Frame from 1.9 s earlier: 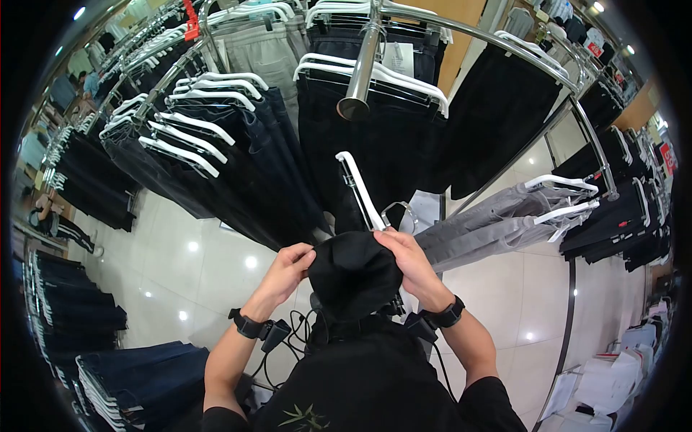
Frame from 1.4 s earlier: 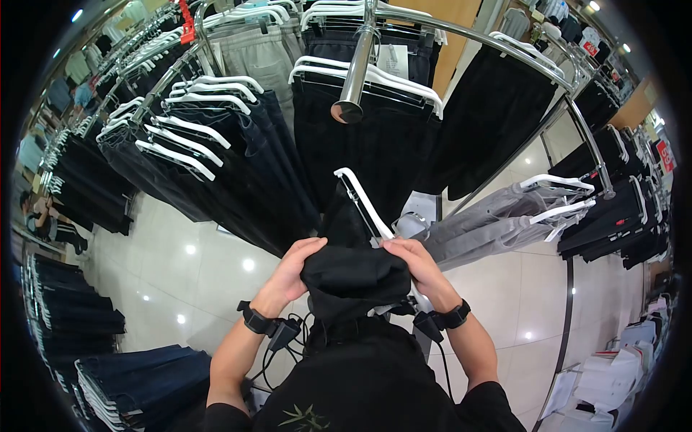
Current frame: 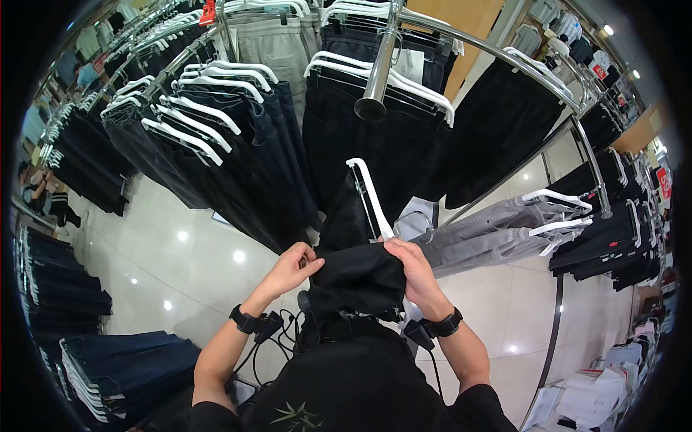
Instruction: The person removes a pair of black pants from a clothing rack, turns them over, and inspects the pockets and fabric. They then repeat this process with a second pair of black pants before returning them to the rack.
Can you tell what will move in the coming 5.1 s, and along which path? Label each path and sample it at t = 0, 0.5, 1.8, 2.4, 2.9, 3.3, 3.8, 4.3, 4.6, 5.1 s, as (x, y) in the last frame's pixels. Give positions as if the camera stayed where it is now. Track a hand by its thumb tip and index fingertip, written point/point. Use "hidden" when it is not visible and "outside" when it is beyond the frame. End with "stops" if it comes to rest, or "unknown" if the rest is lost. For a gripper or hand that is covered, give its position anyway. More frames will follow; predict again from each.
black pants on white hanger: (355, 261) (360, 254) (352, 243) (353, 239) (357, 239) (358, 240) (348, 241) (349, 231) (349, 234) (365, 242)
left hand: (320, 260)/(313, 261) (298, 253)/(300, 248) (270, 221)/(275, 231) (276, 232)/(282, 229) (279, 239)/(270, 233) (264, 221)/(250, 228) (307, 225)/(291, 232) (290, 232)/(275, 243) (280, 235)/(272, 243) (243, 250)/(247, 258)
right hand: (388, 245)/(377, 247) (384, 244)/(376, 247) (398, 250)/(392, 253) (403, 248)/(393, 245) (388, 257)/(399, 257) (405, 241)/(413, 251) (378, 239)/(369, 239) (376, 247)/(383, 256) (378, 242)/(387, 252) (407, 229)/(404, 234)

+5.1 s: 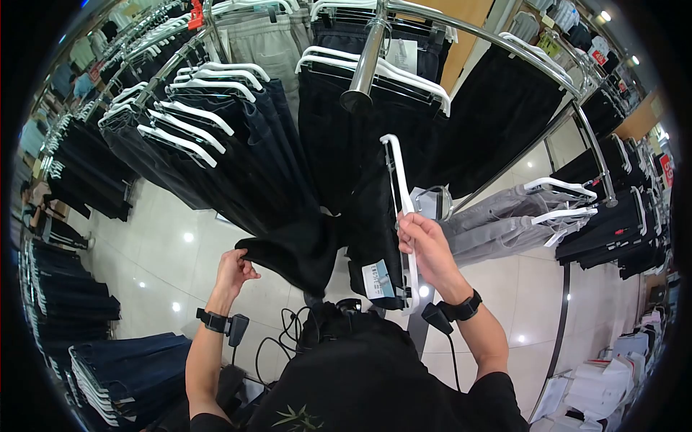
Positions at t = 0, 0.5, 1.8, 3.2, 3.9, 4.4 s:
black pants on white hanger: (362, 238) (368, 225) (336, 228) (311, 262) (345, 257) (350, 318)
left hand: (242, 249)/(246, 258) (257, 267)/(260, 273) (244, 216)/(227, 221) (267, 232)/(247, 228) (333, 265)/(328, 261) (312, 337)/(325, 331)
right hand: (403, 223)/(401, 229) (444, 199)/(410, 172) (283, 292)/(263, 230) (348, 269)/(346, 259) (329, 325)/(329, 296) (386, 292)/(363, 268)

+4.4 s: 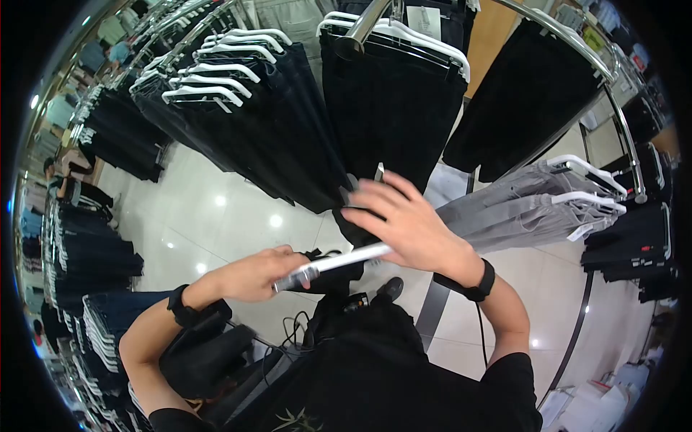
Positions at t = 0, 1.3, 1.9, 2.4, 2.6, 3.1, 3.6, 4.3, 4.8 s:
black pants on white hanger: (337, 270) (337, 301) (294, 267) (224, 255) (211, 251) (177, 235) (161, 201) (181, 146) (202, 129)
left hand: (295, 283)/(310, 279) (266, 315)/(267, 308) (238, 256)/(218, 248) (176, 265)/(165, 266) (144, 271)/(148, 282) (136, 216)/(139, 218) (137, 154)/(142, 152) (168, 104)/(173, 105) (188, 84)/(192, 90)
right hand: (379, 248)/(354, 215) (376, 341)/(362, 327) (322, 270)/(319, 261) (240, 221)/(224, 178) (276, 186)/(267, 152) (276, 201)/(271, 183) (199, 106)/(206, 97) (208, 86)/(220, 82) (224, 79)/(228, 69)

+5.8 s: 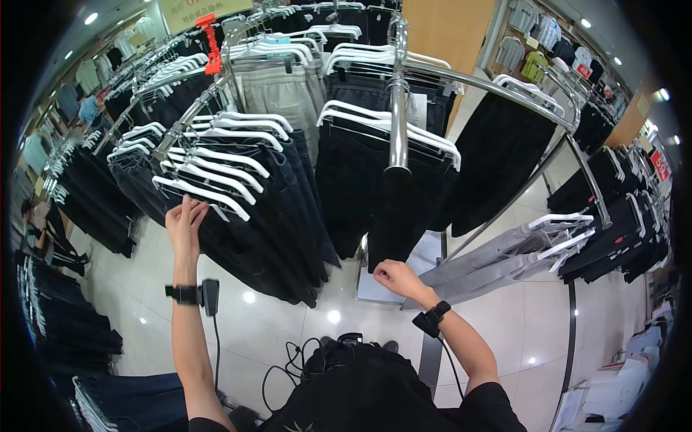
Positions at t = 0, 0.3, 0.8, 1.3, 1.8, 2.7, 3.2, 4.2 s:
black pants on white hanger: (381, 189) (381, 189) (381, 189) (385, 189) (408, 213) (417, 300) (381, 312) (357, 289)
left hand: (184, 197)/(192, 202) (256, 291)/(251, 291) (295, 337)/(285, 338) (299, 339)/(289, 339) (321, 325)/(311, 320) (402, 293)/(397, 265) (379, 291)/(354, 283) (355, 281)/(323, 276)
right hand: (377, 277)/(379, 275) (423, 233)/(424, 230) (416, 145)/(423, 136) (417, 134)/(424, 132) (457, 179)/(464, 177) (484, 291)/(491, 284) (480, 289)/(485, 284) (397, 310)/(399, 310)

